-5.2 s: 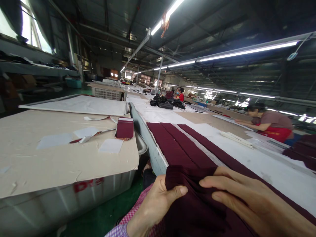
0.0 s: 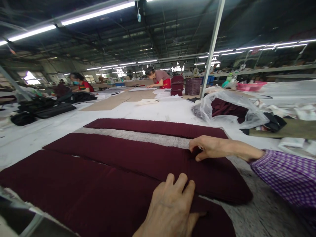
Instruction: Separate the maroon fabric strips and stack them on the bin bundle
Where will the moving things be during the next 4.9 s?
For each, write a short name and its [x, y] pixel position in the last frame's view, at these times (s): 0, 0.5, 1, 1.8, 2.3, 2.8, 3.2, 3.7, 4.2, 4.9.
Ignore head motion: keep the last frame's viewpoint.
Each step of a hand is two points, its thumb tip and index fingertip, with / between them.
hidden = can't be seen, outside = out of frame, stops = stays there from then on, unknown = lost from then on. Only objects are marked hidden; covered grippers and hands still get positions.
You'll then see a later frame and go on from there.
left hand: [202, 215]/[193, 184] [202, 216]/[193, 186] [196, 212]/[191, 181] [184, 202]/[186, 176] [184, 202]/[190, 184] [184, 203]/[191, 183] [192, 203]/[196, 176] [197, 207]/[196, 181] [197, 204]/[196, 180] [187, 203]/[193, 180]
right hand: [198, 160]/[191, 155] [198, 161]/[190, 159] [204, 160]/[200, 154] [209, 161]/[195, 153] [208, 161]/[187, 147] [209, 161]/[197, 158] [209, 161]/[192, 158] [209, 161]/[199, 149] [206, 157]/[214, 155] [207, 159]/[211, 157]

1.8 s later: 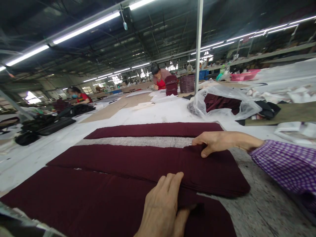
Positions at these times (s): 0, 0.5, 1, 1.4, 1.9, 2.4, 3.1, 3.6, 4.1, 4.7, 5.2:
left hand: [182, 201]/[183, 175] [183, 201]/[188, 182] [183, 201]/[189, 181] [190, 201]/[193, 174] [195, 204]/[193, 178] [195, 202]/[193, 177] [185, 202]/[191, 178] [185, 203]/[192, 180] [185, 202]/[191, 180] [186, 201]/[193, 179] [187, 202]/[195, 179]
right hand: [204, 157]/[192, 150] [203, 157]/[184, 146] [204, 157]/[193, 156] [205, 157]/[188, 156] [204, 157]/[195, 146] [201, 153]/[209, 151] [203, 155]/[207, 153] [204, 151]/[205, 151] [198, 146]/[204, 147] [199, 149]/[205, 151] [202, 145]/[199, 143]

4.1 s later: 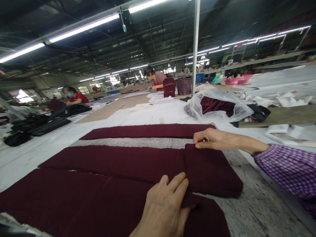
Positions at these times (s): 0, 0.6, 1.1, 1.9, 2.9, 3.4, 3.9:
bunch of maroon fabric pieces: [123, 211] [124, 210] [129, 209] [120, 219] outside outside outside
maroon fabric piece: [212, 170] [215, 173] [214, 173] [207, 171] [237, 223] [237, 223] hidden
left hand: [181, 202]/[188, 180] [182, 202]/[189, 179] [183, 202]/[191, 180] [180, 198]/[188, 178] outside outside/[162, 217] outside
right hand: [194, 147]/[200, 148] [195, 150]/[201, 152] [198, 146]/[196, 144] [202, 169]/[195, 150] outside/[199, 204] outside [208, 155]/[208, 158]

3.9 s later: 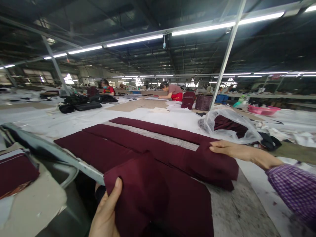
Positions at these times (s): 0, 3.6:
bunch of maroon fabric pieces: [137, 194] [134, 202]
right hand: [209, 150]/[208, 157] [201, 158]/[197, 155]

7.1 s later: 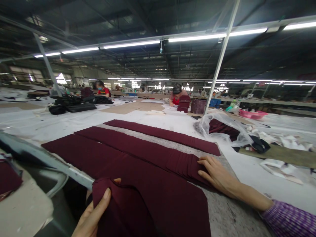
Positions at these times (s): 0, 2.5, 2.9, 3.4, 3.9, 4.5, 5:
bunch of maroon fabric pieces: [122, 211] outside outside outside [142, 222] [120, 198] [99, 202]
maroon fabric piece: [203, 171] [196, 178] [196, 178] [196, 178] [196, 178] hidden hidden
left hand: [114, 184]/[110, 178] [159, 231]/[168, 228] [147, 231]/[156, 216] [138, 227]/[141, 216] [122, 196]/[122, 175] [100, 186]/[98, 171] [58, 203]/[70, 173]
right hand: [198, 169]/[196, 165] [207, 225]/[196, 232] [168, 217]/[179, 218] [158, 216]/[168, 214] [139, 190]/[157, 182] [120, 170]/[131, 161] [103, 175]/[129, 173]

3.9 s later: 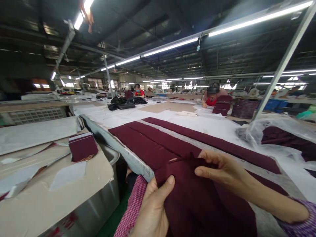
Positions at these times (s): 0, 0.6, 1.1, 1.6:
bunch of maroon fabric pieces: [190, 196] [171, 174] [157, 172] [151, 174]
left hand: [174, 173]/[168, 160] [158, 162]/[151, 153] [140, 162]/[136, 149] [137, 164]/[137, 160]
right hand: [192, 170]/[201, 172] [174, 153]/[178, 150] [161, 154]/[176, 159] [155, 159]/[172, 163]

